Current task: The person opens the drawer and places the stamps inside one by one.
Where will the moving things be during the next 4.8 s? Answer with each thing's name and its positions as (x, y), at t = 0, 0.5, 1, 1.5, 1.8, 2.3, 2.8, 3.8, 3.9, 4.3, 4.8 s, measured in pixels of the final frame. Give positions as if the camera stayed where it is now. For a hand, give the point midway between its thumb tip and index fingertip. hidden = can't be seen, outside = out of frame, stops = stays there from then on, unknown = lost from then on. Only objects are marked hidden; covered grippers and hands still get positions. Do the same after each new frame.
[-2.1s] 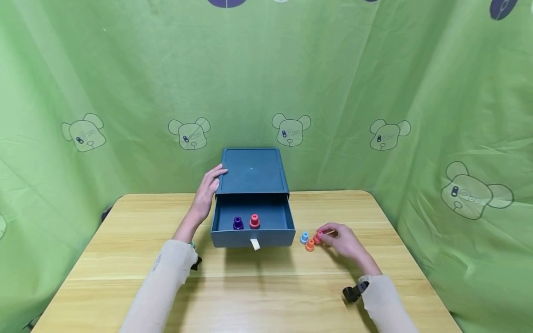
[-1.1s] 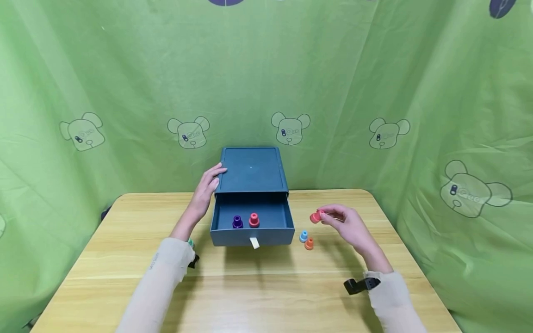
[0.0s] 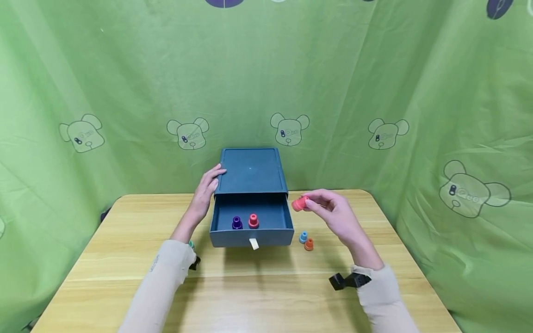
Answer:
red stamp: (300, 203) (286, 202) (277, 202) (263, 201) (254, 202) (250, 205) (248, 208) stops
right hand: (317, 199) (303, 197) (295, 198) (280, 197) (271, 198) (265, 201) (263, 205) (264, 209) (264, 208) (266, 207) (274, 204)

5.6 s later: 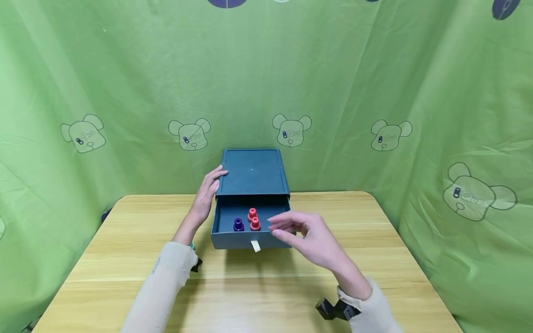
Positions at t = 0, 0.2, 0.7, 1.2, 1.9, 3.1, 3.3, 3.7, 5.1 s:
teal top drawer with white tab: (253, 234) (253, 234) (253, 234) (253, 234) (253, 233) (252, 225) (252, 221) (252, 213) (252, 203)
right hand: (285, 227) (281, 236) (276, 253) (268, 251) (268, 245) (267, 235) (267, 230) (266, 221) (266, 207)

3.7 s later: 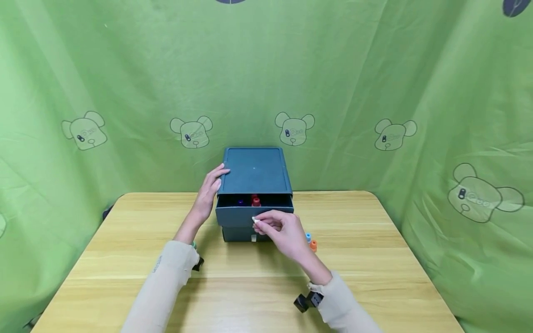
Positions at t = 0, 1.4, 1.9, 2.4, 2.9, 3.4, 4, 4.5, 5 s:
teal top drawer with white tab: (254, 213) (254, 202) stops
right hand: (268, 220) (268, 206) (268, 206) (270, 207) (274, 221) (270, 225) (267, 224) (267, 225) (267, 228)

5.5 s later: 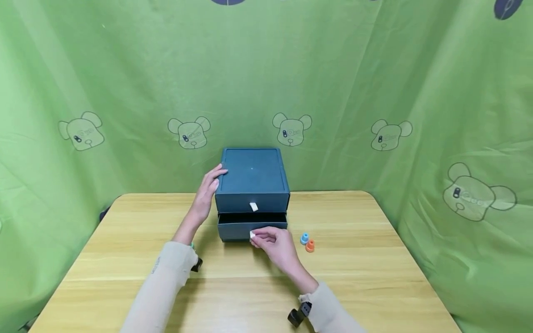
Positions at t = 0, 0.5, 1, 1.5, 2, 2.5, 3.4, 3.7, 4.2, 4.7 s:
teal middle drawer with white tab: (252, 229) (252, 234) (252, 238) (252, 241) (252, 245) stops
right hand: (265, 235) (266, 241) (265, 247) (265, 254) (265, 259) (266, 264) (265, 268) (274, 261) (315, 219) (323, 224)

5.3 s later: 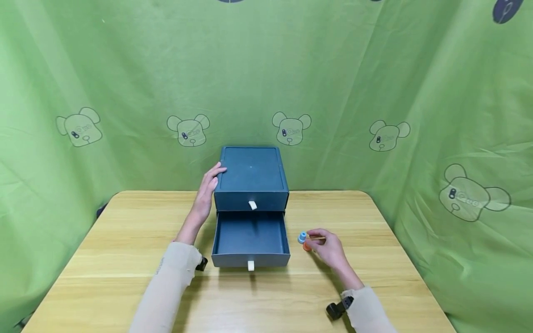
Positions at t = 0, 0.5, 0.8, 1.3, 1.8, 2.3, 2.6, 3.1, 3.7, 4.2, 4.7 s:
orange stamp: (307, 246) (307, 245) (308, 243) (310, 237) (307, 228) (296, 226) (286, 225) (267, 222) (253, 222) (244, 228) (241, 234)
right hand: (319, 236) (319, 238) (322, 235) (324, 229) (323, 221) (312, 218) (303, 219) (284, 215) (269, 215) (259, 222) (255, 229)

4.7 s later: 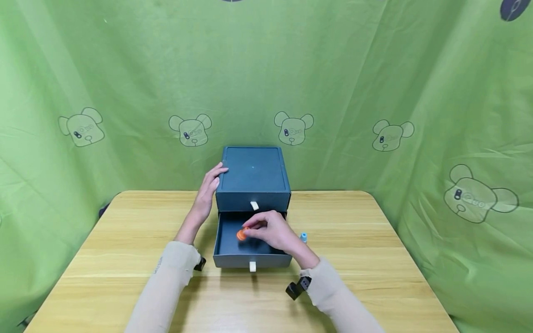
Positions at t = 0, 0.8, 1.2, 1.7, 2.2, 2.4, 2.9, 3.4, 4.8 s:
right hand: (257, 230) (255, 237) (255, 238) (256, 233) (280, 222) (295, 218) (312, 220) (315, 226) (317, 233)

